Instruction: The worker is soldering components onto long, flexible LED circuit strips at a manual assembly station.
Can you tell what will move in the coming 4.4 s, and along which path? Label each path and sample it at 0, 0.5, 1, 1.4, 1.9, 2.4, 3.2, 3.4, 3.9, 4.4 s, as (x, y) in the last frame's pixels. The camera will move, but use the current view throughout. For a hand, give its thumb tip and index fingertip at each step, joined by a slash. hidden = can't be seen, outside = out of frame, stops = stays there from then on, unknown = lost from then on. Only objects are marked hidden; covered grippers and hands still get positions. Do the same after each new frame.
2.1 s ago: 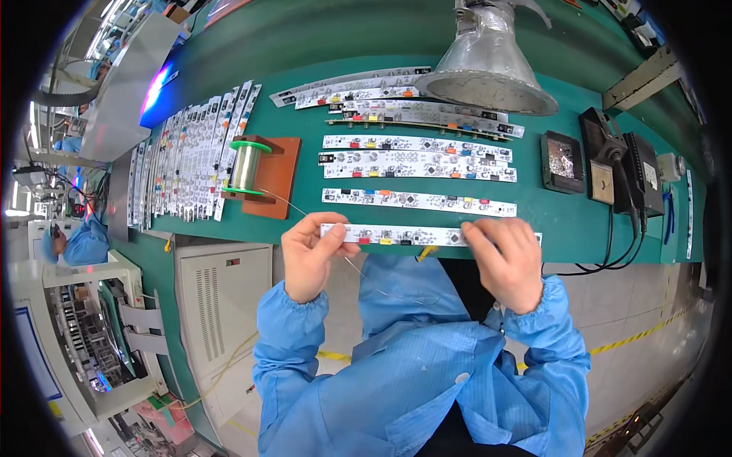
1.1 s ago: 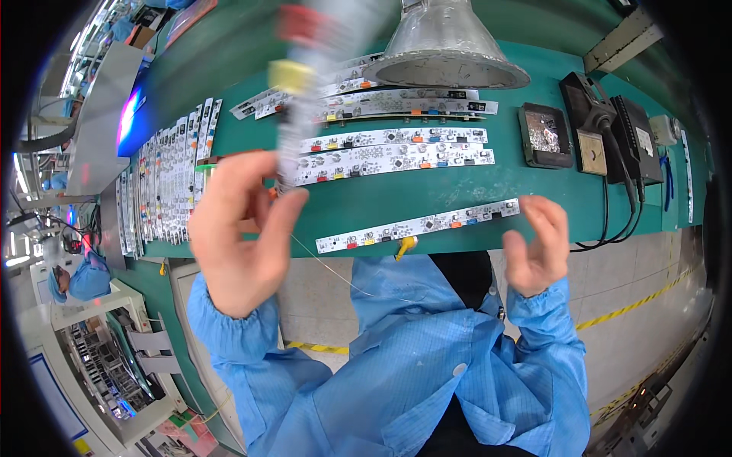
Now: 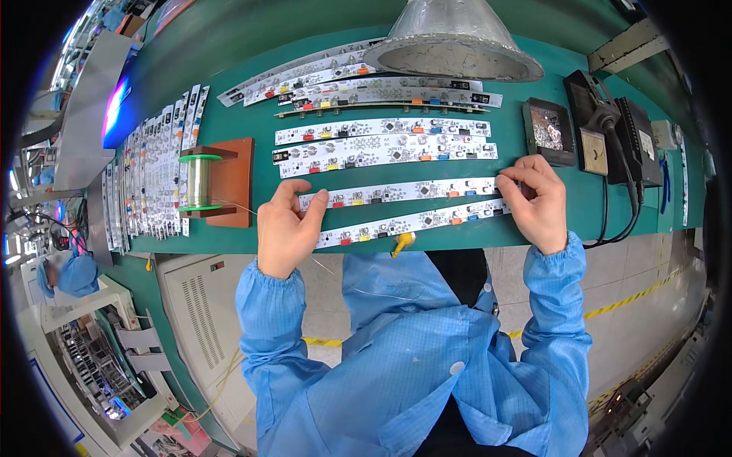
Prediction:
white LED circuit strip: (398, 191) (411, 195) (411, 195) (410, 193) (406, 195) (404, 195) (405, 195) (407, 197) (413, 202) (411, 205)
left hand: (321, 195)/(309, 190) (320, 243)/(304, 232) (308, 221)/(294, 213) (304, 207)/(300, 214) (308, 201)/(297, 203) (312, 200)/(299, 203) (311, 201)/(298, 205) (303, 202)/(293, 205) (311, 213)/(304, 219) (289, 172)/(281, 178)
right hand: (505, 182)/(506, 173) (517, 203)/(526, 191) (516, 204)/(526, 188) (513, 203)/(522, 192) (509, 191)/(514, 181) (469, 190)/(467, 185) (494, 192)/(489, 171) (508, 205)/(516, 169) (512, 204)/(521, 176) (499, 160)/(503, 155)

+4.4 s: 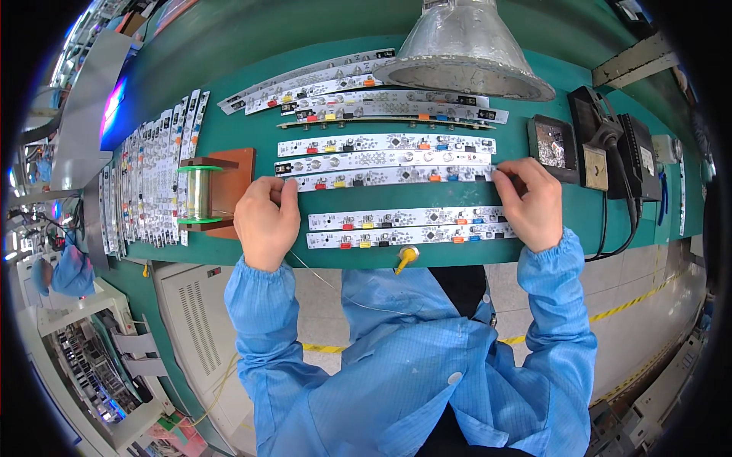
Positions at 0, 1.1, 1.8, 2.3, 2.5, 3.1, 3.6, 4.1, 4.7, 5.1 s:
white LED circuit strip: (391, 175) (414, 203) stops
white LED circuit strip: (384, 160) (391, 160) (407, 177) (412, 184) stops
white LED circuit strip: (387, 143) (387, 143) (387, 143) (387, 143) (387, 143) (407, 168) (412, 165) stops
black-handled soldering iron: (619, 167) (619, 167) (619, 167) (619, 167) (619, 167) (619, 167) (618, 168) (607, 240) (569, 241) (554, 238)
thin silver solder wire: (319, 276) (319, 276) (319, 276) (319, 276) (319, 276) (319, 276) (302, 271) (346, 290) (360, 259) (356, 258)
left hand: (290, 184)/(282, 190) (285, 165)/(278, 171) (299, 181)/(296, 171) (271, 160)/(268, 159) (282, 151)/(275, 157) (297, 169)/(290, 177) (393, 330)/(390, 325) (460, 332)/(472, 322) (469, 287)/(478, 274) (467, 258)/(464, 255)
right hand: (502, 176)/(505, 171) (491, 159)/(498, 142) (513, 193)/(515, 185) (515, 162)/(520, 153) (492, 149)/(496, 141) (514, 177)/(517, 168) (629, 183)/(618, 166) (610, 254)/(614, 227) (582, 276)/(578, 243) (560, 251)/(556, 238)

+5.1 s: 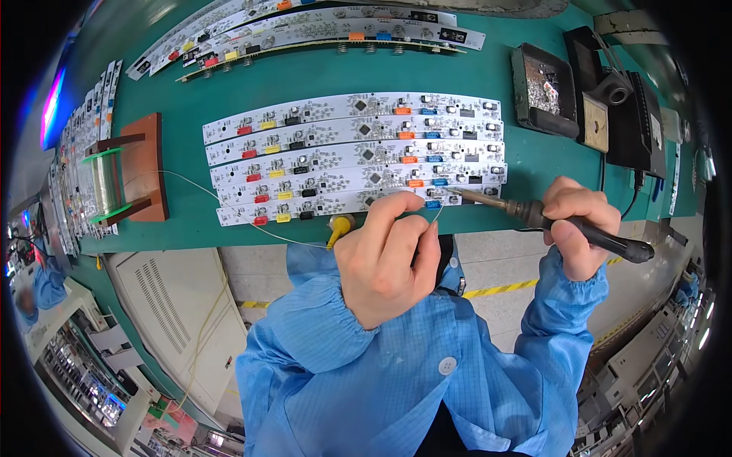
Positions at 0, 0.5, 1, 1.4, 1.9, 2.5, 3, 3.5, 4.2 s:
white LED circuit strip: (360, 202) (360, 202) (360, 202) (360, 202) (360, 202) (354, 202) (359, 214) (363, 230) (343, 218)
black-handled soldering iron: (551, 217) (548, 209) (549, 205) (585, 207) (556, 181) (543, 178) (550, 212) (575, 259) (561, 205)
thin silver solder wire: (274, 235) (274, 231) (277, 228) (266, 244) (242, 270) stops
left hand: (425, 226)/(421, 225) (431, 219)/(426, 215) (430, 224)/(428, 222) (427, 285)/(423, 277) (241, 223)/(219, 194) (230, 210)/(215, 200) (240, 230)/(225, 225) (202, 239)/(186, 225) (196, 254)/(186, 228)
right hand: (554, 231)/(549, 211) (555, 218)/(545, 199) (558, 217)/(547, 195) (596, 253)/(590, 199) (540, 196)/(565, 166) (507, 191)/(551, 165) (509, 212)/(554, 205) (509, 241)/(570, 271) (517, 208)/(562, 206)

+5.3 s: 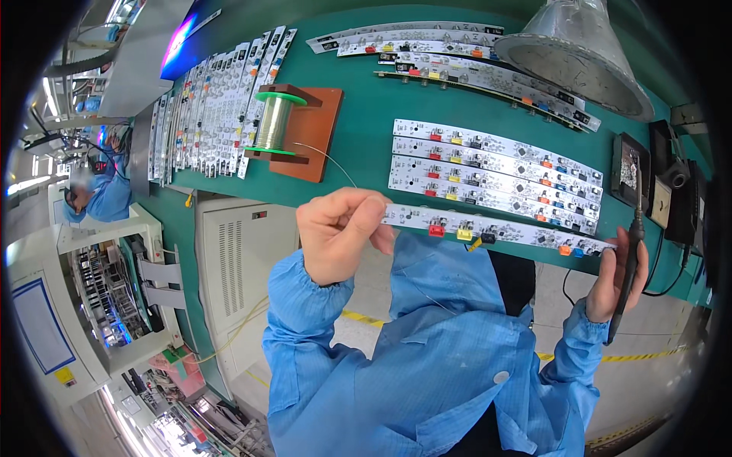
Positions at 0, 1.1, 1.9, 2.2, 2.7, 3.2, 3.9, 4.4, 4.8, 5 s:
white LED circuit strip: (503, 232) (480, 243) outside outside hidden hidden hidden hidden hidden hidden
black-handled soldering iron: (634, 242) (614, 238) (619, 225) (609, 219) (617, 237) (621, 258) (615, 256) stops
thin silver solder wire: (395, 260) (395, 260) (395, 260) (395, 260) (356, 235) (428, 220) stops
left hand: (375, 206)/(385, 204) (306, 213)/(325, 224) outside (451, 302)/(465, 287) (438, 326)/(431, 322) (522, 269)/(533, 262) (526, 255)/(525, 253) (529, 251)/(529, 247) stops
right hand: (610, 254)/(640, 239) (593, 262)/(622, 236) (598, 241)/(623, 220) (584, 232)/(613, 211) (590, 250)/(620, 228) (632, 280)/(631, 251) (615, 267)/(615, 249) stops

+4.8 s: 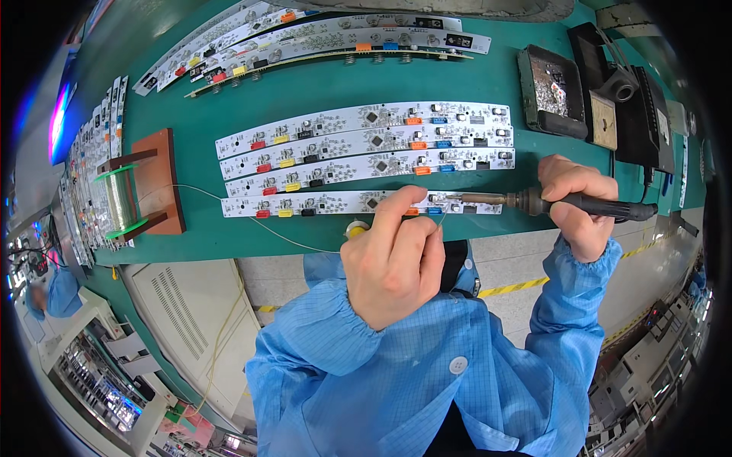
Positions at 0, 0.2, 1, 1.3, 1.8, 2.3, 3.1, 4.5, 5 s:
white LED circuit strip: (361, 202) (361, 202) (353, 200) (364, 208) (377, 213) (385, 217) (392, 214) (380, 216) (348, 224)
black-handled soldering iron: (549, 202) (547, 202) (544, 186) (542, 186) (455, 287) (383, 322) (551, 234) (570, 207) (526, 228)
thin silver solder wire: (281, 238) (279, 236) (275, 270) stops
left hand: (429, 230)/(427, 230) (426, 234)/(426, 232) (227, 214)/(219, 202) (231, 221)/(229, 222) (252, 231)/(251, 246) (256, 237)/(254, 254) (257, 237)/(254, 250) (227, 256)/(220, 241) (188, 241)/(185, 221)
right hand: (556, 217)/(548, 195) (555, 218)/(548, 196) (522, 206)/(546, 177) (517, 207)/(543, 182) (454, 327)/(462, 301) (375, 345)/(382, 328) (546, 266)/(548, 232) (526, 219)/(569, 207) (478, 255)/(535, 249)

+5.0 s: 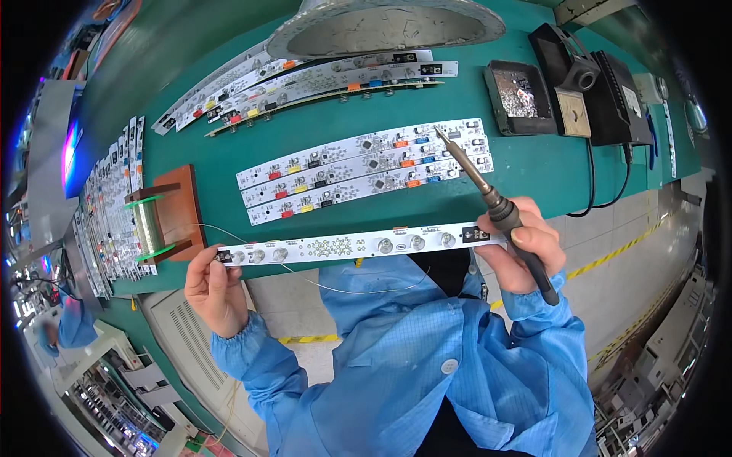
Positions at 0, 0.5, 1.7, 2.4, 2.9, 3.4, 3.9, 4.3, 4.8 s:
white LED circuit strip: (357, 244) (341, 253) outside outside hidden hidden hidden hidden hidden
white LED circuit strip: (366, 187) (366, 187) (366, 187) (376, 204) stops
black-handled soldering iron: (507, 219) (506, 208) (501, 163) (514, 182) (545, 190) (543, 207) (534, 191) stops
thin silver solder wire: (293, 272) (293, 272) (293, 272) (293, 272) (279, 279) (298, 237) (296, 239) stops
left hand: (215, 265)/(211, 247) (205, 275)/(197, 259) (197, 27)/(192, 24) (259, 227)/(256, 237) (398, 311)/(399, 301) (435, 227)/(436, 225) (436, 220)/(432, 221) stops
right hand: (472, 252)/(513, 233) (479, 252)/(516, 207) (481, 189)/(500, 160) (491, 206)/(511, 175) (525, 220)/(545, 188) (549, 217)/(550, 196) (540, 201)/(534, 184) stops

